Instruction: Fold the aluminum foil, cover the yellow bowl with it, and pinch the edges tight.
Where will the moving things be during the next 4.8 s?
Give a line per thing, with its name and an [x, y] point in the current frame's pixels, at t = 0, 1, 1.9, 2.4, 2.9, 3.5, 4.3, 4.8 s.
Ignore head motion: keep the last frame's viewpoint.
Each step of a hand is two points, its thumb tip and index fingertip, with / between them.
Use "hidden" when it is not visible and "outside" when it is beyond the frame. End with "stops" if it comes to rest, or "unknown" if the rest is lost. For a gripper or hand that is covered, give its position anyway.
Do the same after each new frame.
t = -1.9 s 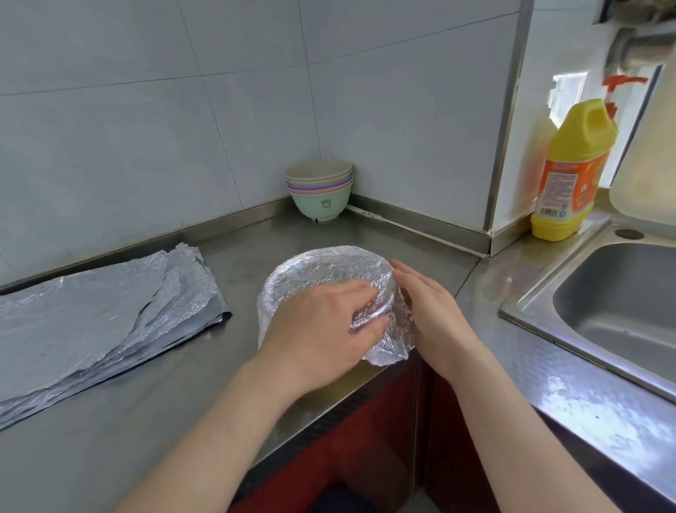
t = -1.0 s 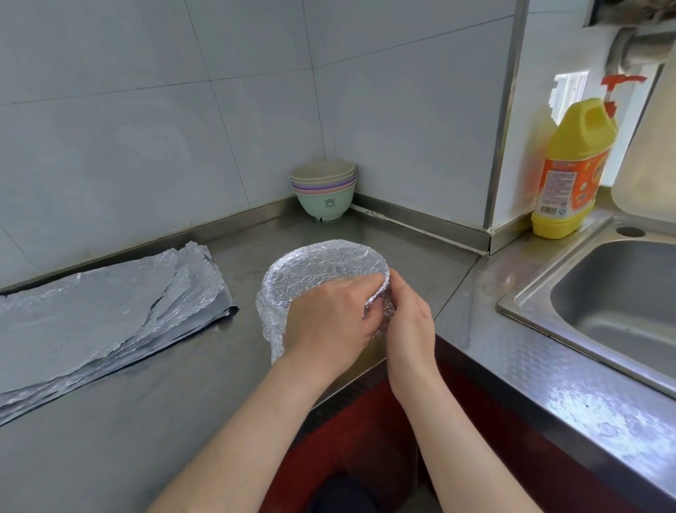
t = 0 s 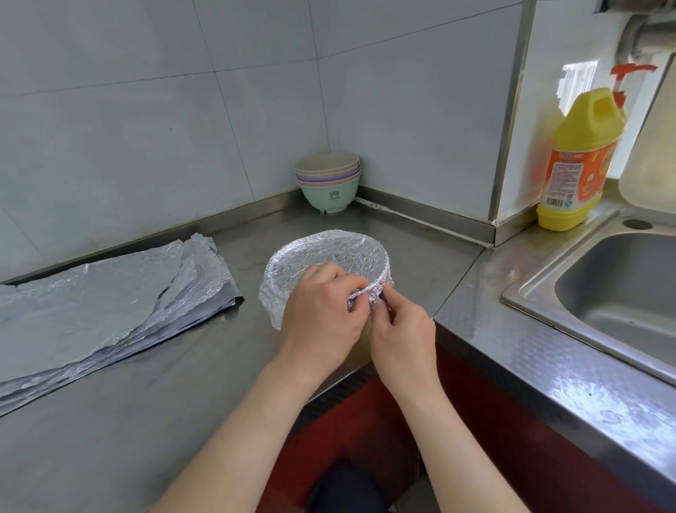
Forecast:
yellow bowl: [326, 291] [326, 292] [323, 297] [325, 298] [322, 297] [313, 300] stops
aluminum foil sheet: [326, 270] [326, 281] [325, 285] [327, 283] [325, 282] [316, 281] [314, 278] [312, 276]
left hand: [360, 296]/[364, 288] [313, 257]/[311, 244] [322, 261]/[318, 251] [322, 256]/[307, 263] [308, 248]/[292, 251] [339, 288]/[341, 267] [353, 312]/[347, 312] [360, 304]/[356, 284]
right hand: [383, 303]/[375, 319] [371, 242]/[362, 250] [374, 250]/[365, 263] [367, 251]/[362, 251] [376, 252]/[381, 258] [381, 259]/[380, 250] [370, 320]/[372, 293] [368, 300]/[367, 293]

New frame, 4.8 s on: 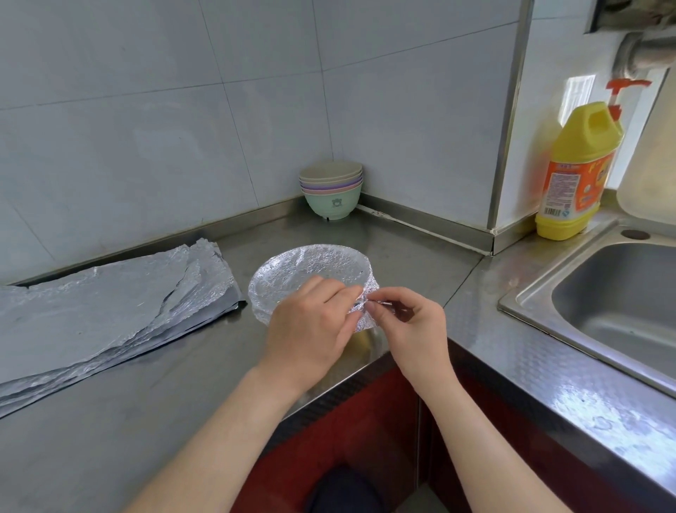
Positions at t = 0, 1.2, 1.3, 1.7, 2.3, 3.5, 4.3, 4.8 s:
yellow bowl: [314, 303] [310, 303] [309, 302] [315, 302] [313, 302] [315, 309] [320, 319] [319, 317]
aluminum foil sheet: [313, 281] [309, 282] [308, 281] [315, 283] [313, 282] [314, 288] [319, 297] [318, 296]
left hand: [359, 308]/[356, 290] [361, 289]/[358, 303] [359, 285]/[363, 295] [298, 261]/[290, 240] [301, 264]/[286, 271] [289, 255]/[294, 263] [255, 288]/[258, 312] [273, 283]/[277, 295]
right hand: [366, 305]/[365, 298] [373, 277]/[382, 268] [375, 270]/[381, 262] [367, 263]/[379, 258] [355, 258]/[366, 255] [350, 260]/[343, 271] [397, 278]/[398, 262] [364, 252]/[357, 263]

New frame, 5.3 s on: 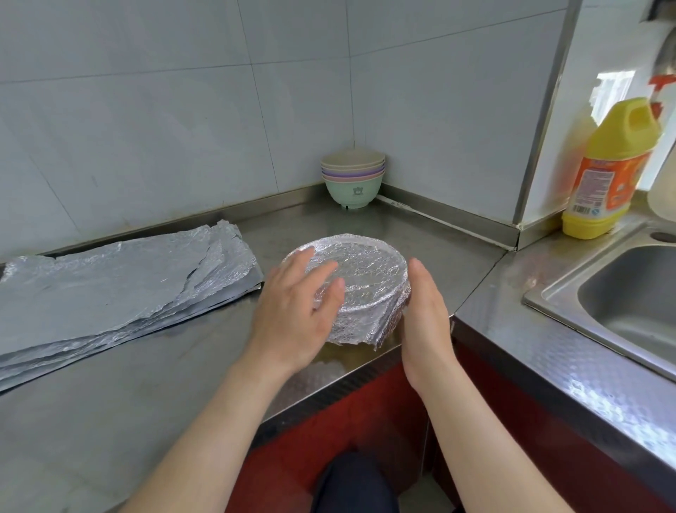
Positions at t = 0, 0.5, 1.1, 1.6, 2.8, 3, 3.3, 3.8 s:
yellow bowl: [348, 297] [341, 293] [337, 294] [337, 293] [340, 294] [341, 280] [327, 247] [297, 206]
aluminum foil sheet: [348, 275] [342, 271] [337, 272] [334, 269] [337, 259] [337, 245] [323, 214] [287, 159]
left hand: [343, 280]/[335, 259] [378, 314]/[387, 284] [286, 246]/[283, 230] [282, 259]/[287, 244] [297, 270]/[294, 246] [305, 261]/[300, 239] [290, 227]/[285, 205] [264, 198]/[252, 189]
right hand: [405, 260]/[399, 256] [391, 264]/[391, 267] [387, 262]/[390, 256] [389, 263]/[371, 263] [403, 255]/[397, 268] [397, 240]/[383, 240] [372, 211]/[366, 211] [351, 164]/[355, 179]

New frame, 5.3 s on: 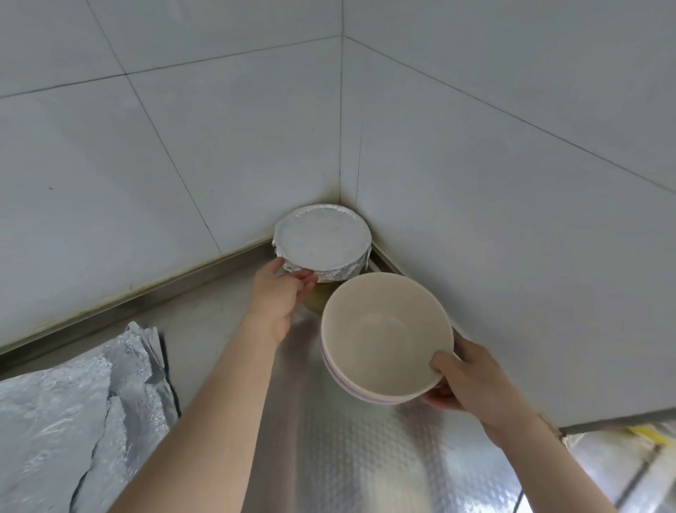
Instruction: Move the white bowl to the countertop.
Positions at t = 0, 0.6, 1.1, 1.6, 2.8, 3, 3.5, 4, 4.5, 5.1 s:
stack of pastel bowls: [384, 353] [341, 348] [279, 358] [223, 342] stops
white bowl: [387, 335] [340, 332] [265, 311] [317, 307] [386, 353] stops
aluminum foil sheet: [48, 439] [48, 439] [48, 439] [48, 439] outside outside outside outside outside outside
left hand: [301, 289]/[282, 263] [289, 342]/[289, 318] [198, 331]/[205, 370] [235, 323]/[237, 359] outside outside outside unknown
right hand: [435, 362]/[423, 345] [401, 324]/[385, 340] [314, 338]/[304, 331] [361, 317]/[355, 311] outside outside outside outside unknown

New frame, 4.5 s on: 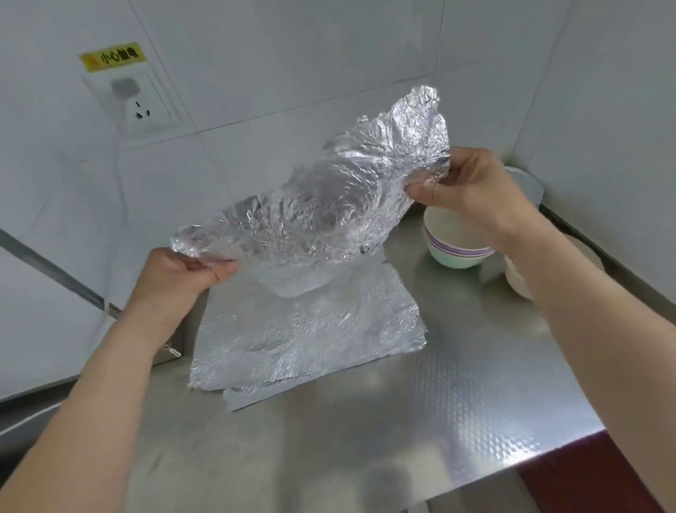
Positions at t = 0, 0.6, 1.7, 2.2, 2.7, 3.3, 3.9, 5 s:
aluminum foil sheet: [322, 206] [350, 372] [355, 342] [356, 341] [356, 341] [354, 340] [352, 347] [352, 348]
left hand: [241, 267]/[238, 266] [268, 438]/[295, 429] [293, 391]/[293, 402] [301, 402]/[297, 397] [300, 399]/[293, 405] [296, 398]/[287, 409] [294, 392]/[292, 400] [329, 391]/[327, 376]
right hand: [406, 196]/[407, 181] [445, 443]/[428, 434] [431, 374]/[439, 376] [431, 361]/[443, 366] [435, 366]/[446, 369] [424, 357]/[437, 360] [426, 360]/[435, 358] [426, 358]/[441, 364]

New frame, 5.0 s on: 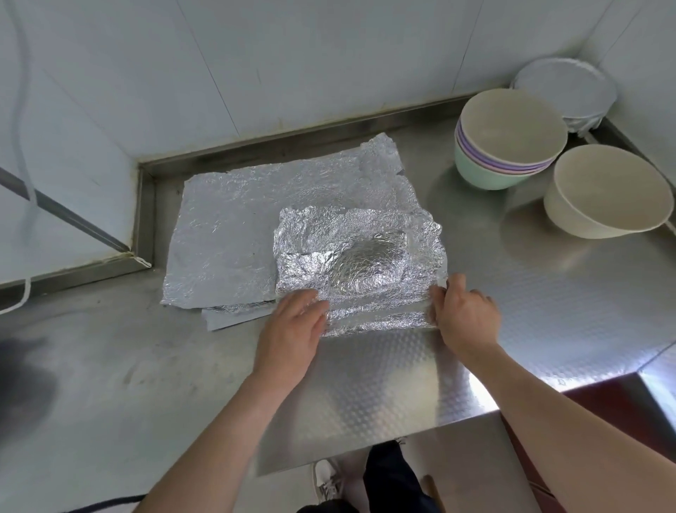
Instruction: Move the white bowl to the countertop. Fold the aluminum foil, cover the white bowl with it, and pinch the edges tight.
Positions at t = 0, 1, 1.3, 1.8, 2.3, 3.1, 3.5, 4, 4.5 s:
white bowl: [609, 191] [609, 191] [609, 191] [609, 191] [609, 191] [609, 191] [608, 192] [606, 192] [581, 321]
aluminum foil sheet: [359, 270] [359, 270] [359, 270] [361, 271] [361, 270] [483, 122] outside outside [661, 243]
left hand: [325, 315]/[323, 299] [355, 327]/[337, 286] [353, 326]/[337, 285] [346, 326]/[341, 286] [341, 325]/[338, 286] [426, 211]/[439, 166] outside [572, 218]/[556, 221] [516, 274]/[528, 280]
right hand: [438, 287]/[454, 294] [400, 313]/[405, 274] [407, 310]/[413, 271] [390, 317]/[411, 265] [426, 297]/[460, 272] [565, 139]/[465, 186] outside outside outside/[651, 235]

